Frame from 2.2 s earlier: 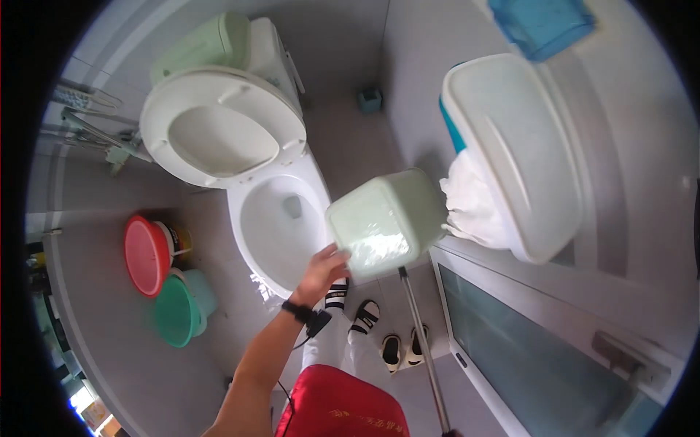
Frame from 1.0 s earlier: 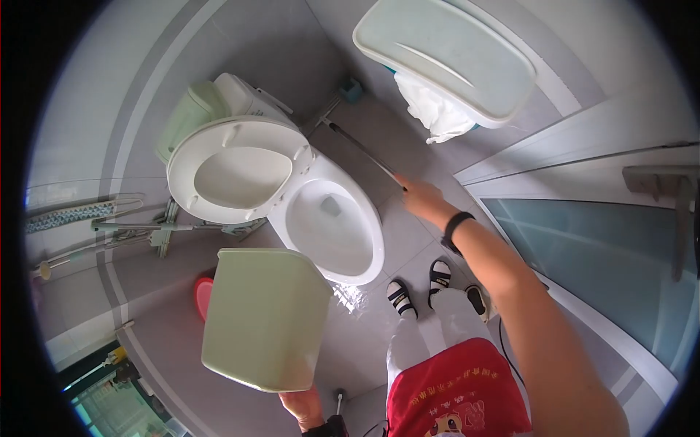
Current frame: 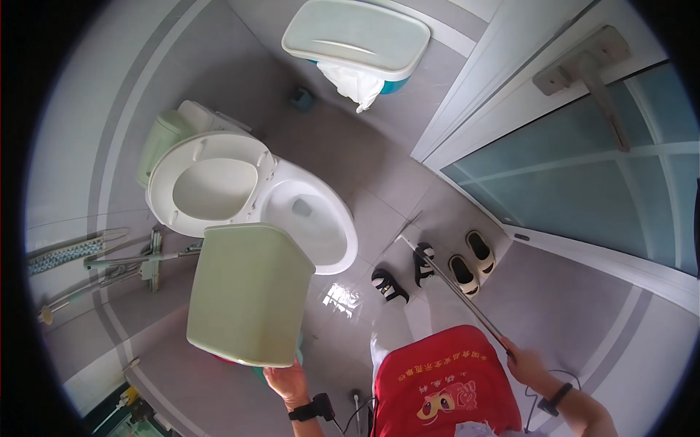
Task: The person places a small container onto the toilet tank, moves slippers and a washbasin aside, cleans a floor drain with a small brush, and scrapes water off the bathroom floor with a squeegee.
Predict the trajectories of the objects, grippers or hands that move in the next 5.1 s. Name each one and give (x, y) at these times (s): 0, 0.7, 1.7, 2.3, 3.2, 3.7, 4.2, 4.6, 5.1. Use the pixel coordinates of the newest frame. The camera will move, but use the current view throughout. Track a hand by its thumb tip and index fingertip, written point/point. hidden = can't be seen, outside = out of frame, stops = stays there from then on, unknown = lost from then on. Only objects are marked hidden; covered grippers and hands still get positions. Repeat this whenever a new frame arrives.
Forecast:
pale green trash bin: (249, 294) (256, 304) (249, 286) (282, 268) (350, 148) (339, 140) (332, 134) stops
long-handled floor squeegee: (455, 290) (344, 130) (457, 252) (461, 263) (468, 240) (459, 235) (448, 229) (439, 224) (412, 287)
left hand: (264, 363)/(269, 348) (275, 367)/(278, 350) (265, 364)/(270, 347) (279, 349)/(286, 332) (347, 168)/(347, 169) unknown
right hand: (511, 357)/(507, 337) (386, 147)/(381, 139) (504, 314)/(504, 298) (510, 333)/(510, 316) (528, 317)/(527, 303) unknown

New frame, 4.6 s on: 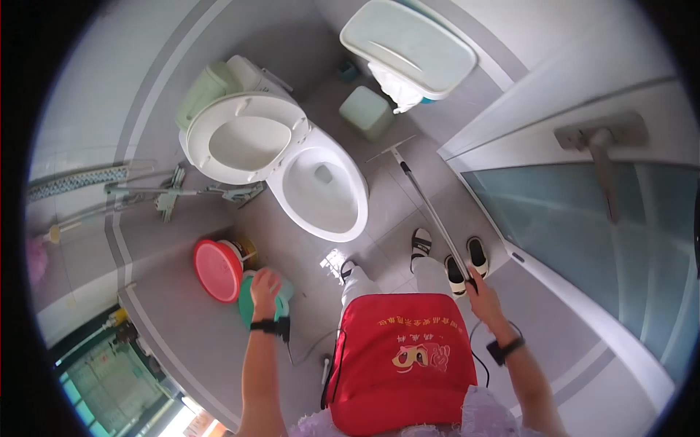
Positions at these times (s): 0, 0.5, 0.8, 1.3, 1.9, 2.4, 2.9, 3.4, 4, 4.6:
long-handled floor squeegee: (432, 214) (397, 262) (387, 318) (425, 292) (454, 300) (442, 272) (431, 267) (423, 291) (441, 269) (434, 273)
pair of beige slippers: (466, 267) (466, 267) (466, 267) (466, 267) (466, 267) (466, 267) (464, 266) (467, 264) (478, 280) (477, 275)
left hand: (268, 272)/(268, 269) (235, 328)/(237, 324) (223, 317)/(226, 313) (267, 302)/(271, 298) (444, 294)/(442, 292) (474, 287)/(471, 280) (463, 278)/(467, 276) (482, 268)/(475, 266) (484, 271)/(490, 277) (473, 262)/(483, 269)
right hand: (468, 285)/(473, 268) (417, 324)/(421, 309) (394, 375)/(402, 362) (422, 346)/(428, 335) (434, 355)/(442, 349) (423, 350)/(429, 347) (412, 343)/(418, 340) (414, 344)/(420, 341) (421, 347)/(426, 344) (421, 345)/(425, 344)

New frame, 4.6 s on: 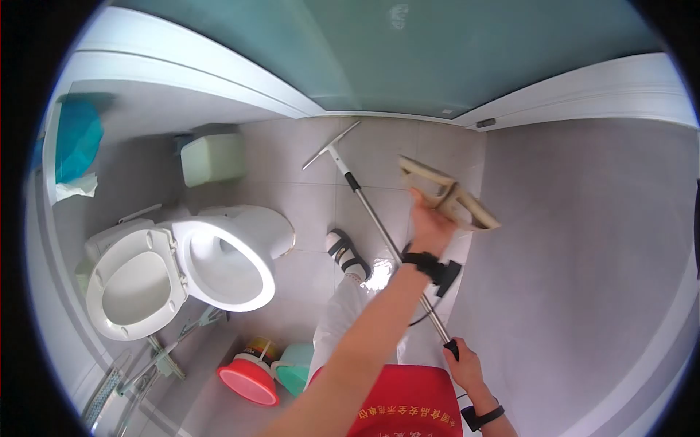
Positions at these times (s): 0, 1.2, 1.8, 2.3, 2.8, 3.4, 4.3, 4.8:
long-handled floor squeegee: (390, 244) (393, 234) (399, 240) (388, 235) (436, 286) (423, 368) (470, 301) (436, 414)
pair of beige slippers: (448, 194) (263, 163) (251, 130) stops
left hand: (417, 187)/(443, 181) (238, 170)/(257, 157) (236, 135)/(250, 129) (267, 166)/(275, 169) (162, 350)/(167, 345) (178, 383)/(179, 382) (162, 387)/(165, 383) (160, 377)/(163, 372)
right hand: (447, 351)/(455, 341) (453, 349)/(460, 344) (448, 347)/(454, 345) (450, 352)/(460, 336) (495, 378)/(510, 368) (422, 435)/(434, 432) (457, 379)/(472, 359) outside

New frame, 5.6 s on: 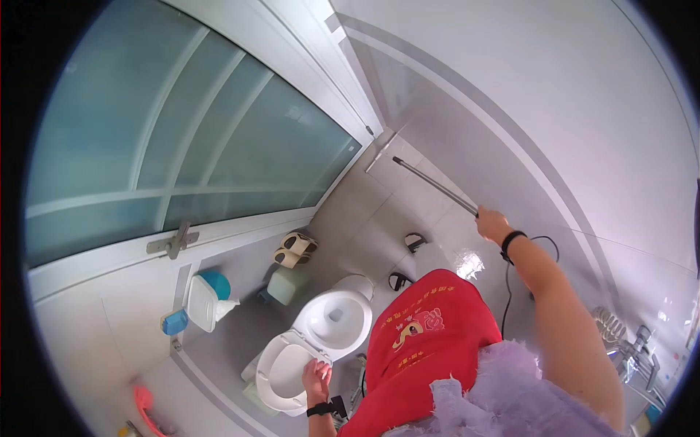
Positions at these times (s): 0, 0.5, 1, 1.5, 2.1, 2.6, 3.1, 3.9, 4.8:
long-handled floor squeegee: (431, 181) (492, 260) (489, 299) (413, 216) (471, 305) (480, 346) (387, 277) (456, 362) (395, 324)
left hand: (314, 362)/(315, 361) (295, 310)/(296, 308) (273, 259)/(275, 260) (292, 286)/(294, 286) (324, 355)/(325, 352) (317, 377)/(319, 374) (314, 402)/(316, 400) (322, 393)/(324, 391) (323, 408)/(325, 406)
right hand: (478, 221)/(483, 216) (525, 322)/(531, 318) (501, 361)/(506, 363) (437, 269)/(442, 253) (495, 360)/(501, 356) (499, 395)/(505, 392) (420, 314)/(428, 309) (480, 406)/(488, 401) (433, 362)/(437, 355)

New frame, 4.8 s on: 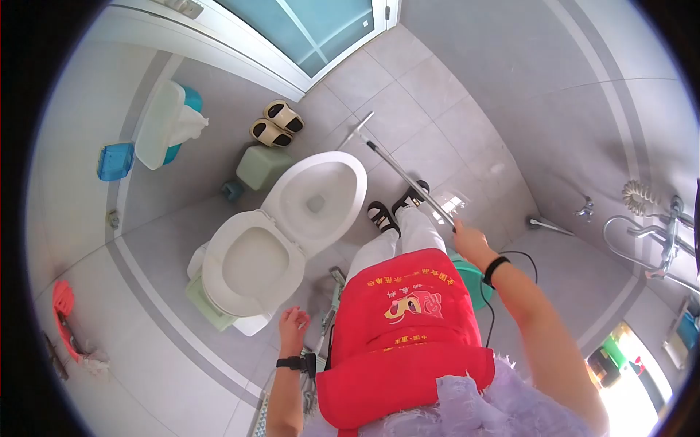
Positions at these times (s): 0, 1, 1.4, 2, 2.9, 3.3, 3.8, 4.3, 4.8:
long-handled floor squeegee: (407, 177) (488, 213) (511, 253) (530, 174) (560, 175) (544, 218) (486, 256) (508, 264) (556, 242)
left hand: (295, 309)/(297, 307) (296, 288)/(299, 287) (300, 260)/(302, 259) (330, 163)/(330, 165) (415, 25)/(408, 30) (483, 48)/(475, 50) (526, 49)/(520, 48) (536, 59)/(530, 59) (528, 71)/(521, 68)
right hand: (455, 234)/(459, 226) (540, 268)/(543, 262) (538, 314)/(545, 309) (547, 239)/(553, 242) (576, 229)/(579, 234) (541, 272)/(542, 281) (451, 309)/(448, 319) (473, 309)/(462, 321) (532, 278)/(527, 282)

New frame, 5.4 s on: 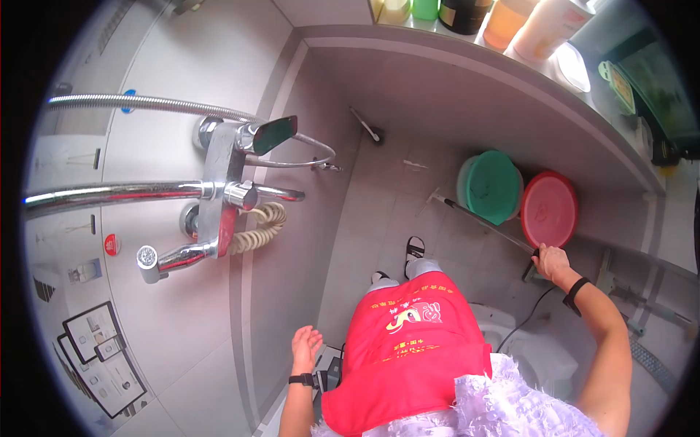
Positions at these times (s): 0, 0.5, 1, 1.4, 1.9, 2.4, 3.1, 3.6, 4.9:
long-handled floor squeegee: (486, 224) (450, 212) (426, 233) (430, 226) (470, 189) (451, 141) (497, 197) (439, 171) (468, 160)
white-handled toilet brush: (367, 127) (367, 127) (371, 126) (376, 131) (366, 191) (344, 230) (339, 242) (343, 247) (375, 187)
left hand: (308, 327)/(311, 325) (364, 185)/(363, 184) (364, 118)/(361, 114) (368, 124)/(369, 124) (367, 194)/(366, 190) (339, 234)/(339, 231) (334, 249)/(334, 246) (336, 257)/(337, 253) (370, 187)/(371, 185)
right hand: (535, 257)/(544, 252) (485, 283)/(495, 279) (460, 319)/(467, 310) (465, 306)/(471, 299) (522, 239)/(525, 234) (508, 157)/(514, 152) (542, 243)/(550, 241) (491, 196)/(497, 192) (510, 187)/(515, 185)

